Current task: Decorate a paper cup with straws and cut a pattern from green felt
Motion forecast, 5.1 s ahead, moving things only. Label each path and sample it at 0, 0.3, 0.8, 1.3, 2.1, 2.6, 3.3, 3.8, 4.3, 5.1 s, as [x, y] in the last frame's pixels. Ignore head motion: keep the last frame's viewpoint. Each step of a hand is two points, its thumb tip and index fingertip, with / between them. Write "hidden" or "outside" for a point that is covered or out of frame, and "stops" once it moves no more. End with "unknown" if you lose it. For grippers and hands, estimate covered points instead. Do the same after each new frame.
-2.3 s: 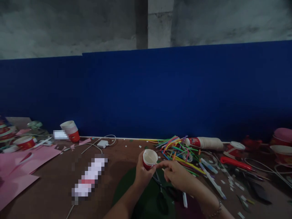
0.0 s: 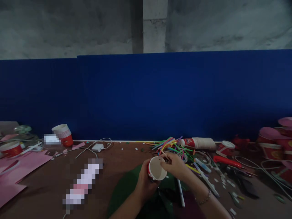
red and white paper cup: [157, 169] [158, 170] [158, 169] [157, 169] [158, 171] [158, 174] [156, 168] [160, 169] [162, 172] [164, 176]
thin wooden stick: [167, 158] [167, 158] [165, 159] [165, 159] [165, 159] [160, 159] [184, 175] [169, 159] [169, 156] [170, 156]
left hand: [161, 176]/[154, 159] [160, 177]/[155, 161] [160, 178]/[154, 161] [158, 177]/[153, 160] [160, 178]/[154, 162] [160, 180]/[157, 164] [159, 175]/[150, 158] [164, 182]/[157, 161] unknown
right hand: [161, 163]/[158, 160] [160, 160]/[160, 163] [160, 161]/[162, 164] [161, 160]/[162, 162] [163, 160]/[161, 160] [165, 165]/[162, 162] [162, 169]/[165, 171] [166, 161]/[163, 163] [163, 161]/[161, 160] [165, 165]/[165, 164]

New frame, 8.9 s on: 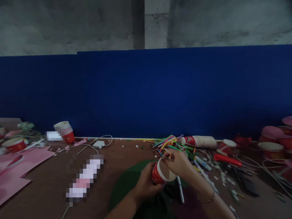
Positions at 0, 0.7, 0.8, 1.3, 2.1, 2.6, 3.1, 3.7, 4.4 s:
red and white paper cup: [164, 173] [164, 172] [164, 172] [164, 171] [165, 173] [166, 174] [162, 170] [157, 165] [141, 155]
thin wooden stick: [169, 158] [171, 158] [171, 158] [170, 157] [172, 158] [172, 158] [172, 153] [173, 152] hidden
right hand: [165, 158]/[164, 160] [165, 159]/[168, 161] [164, 159]/[168, 161] [164, 158]/[166, 161] [166, 161]/[166, 163] [167, 162]/[170, 165] [163, 156]/[163, 155] [164, 151]/[164, 156] [165, 150]/[162, 158]

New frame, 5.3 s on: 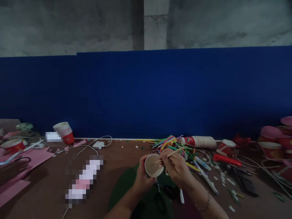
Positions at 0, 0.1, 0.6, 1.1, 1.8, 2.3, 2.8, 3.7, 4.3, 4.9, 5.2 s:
red and white paper cup: [154, 165] [154, 166] [153, 165] [151, 167] [153, 167] [142, 161] [131, 153] [147, 156] [149, 158] stops
thin wooden stick: [171, 154] [170, 155] [168, 157] [166, 160] [161, 165] [142, 159] [182, 153] [158, 185] [160, 183] stops
left hand: [157, 174]/[151, 157] [157, 174]/[151, 158] [158, 173]/[151, 157] [158, 174]/[150, 159] [161, 176]/[151, 160] [149, 165]/[147, 157] [126, 153]/[136, 151] [143, 154]/[151, 156] [145, 155]/[153, 156] stops
right hand: [163, 157]/[160, 162] [162, 158]/[158, 163] [161, 159]/[158, 165] [158, 162]/[157, 171] [159, 165]/[156, 169] [157, 175]/[152, 153] [179, 155]/[181, 165] [155, 164]/[154, 160] [157, 164]/[156, 161] [158, 163]/[156, 162] [155, 168]/[155, 157]

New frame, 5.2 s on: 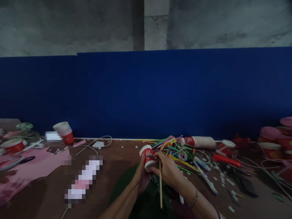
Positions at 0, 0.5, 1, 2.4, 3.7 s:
red and white paper cup: [148, 158] [148, 159] [148, 158] [145, 158] [158, 167]
thin wooden stick: [161, 182] [166, 179] [164, 183] [160, 182] [173, 171]
left hand: [145, 155]/[153, 158] [145, 155]/[153, 157] [146, 155]/[154, 156] [144, 155]/[151, 156] [162, 176]/[155, 158]
right hand: [155, 168]/[154, 157] [157, 166]/[154, 159] [157, 167]/[153, 154] [155, 166]/[150, 156] [160, 157]/[159, 159]

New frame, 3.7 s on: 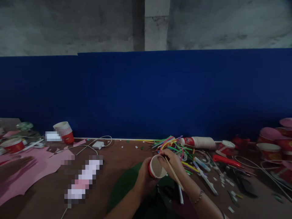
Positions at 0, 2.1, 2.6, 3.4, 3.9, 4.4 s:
red and white paper cup: [157, 167] [149, 161] [151, 163] [157, 167] [159, 170] [149, 161]
thin wooden stick: [173, 172] [176, 181] [173, 180] [170, 179] [171, 180] [172, 177]
left hand: [161, 176]/[155, 159] [153, 166]/[145, 154] [155, 169]/[148, 155] [159, 175]/[156, 160] [161, 177]/[159, 164] [156, 168]/[150, 157]
right hand: [160, 157]/[159, 159] [167, 173]/[165, 184] unknown

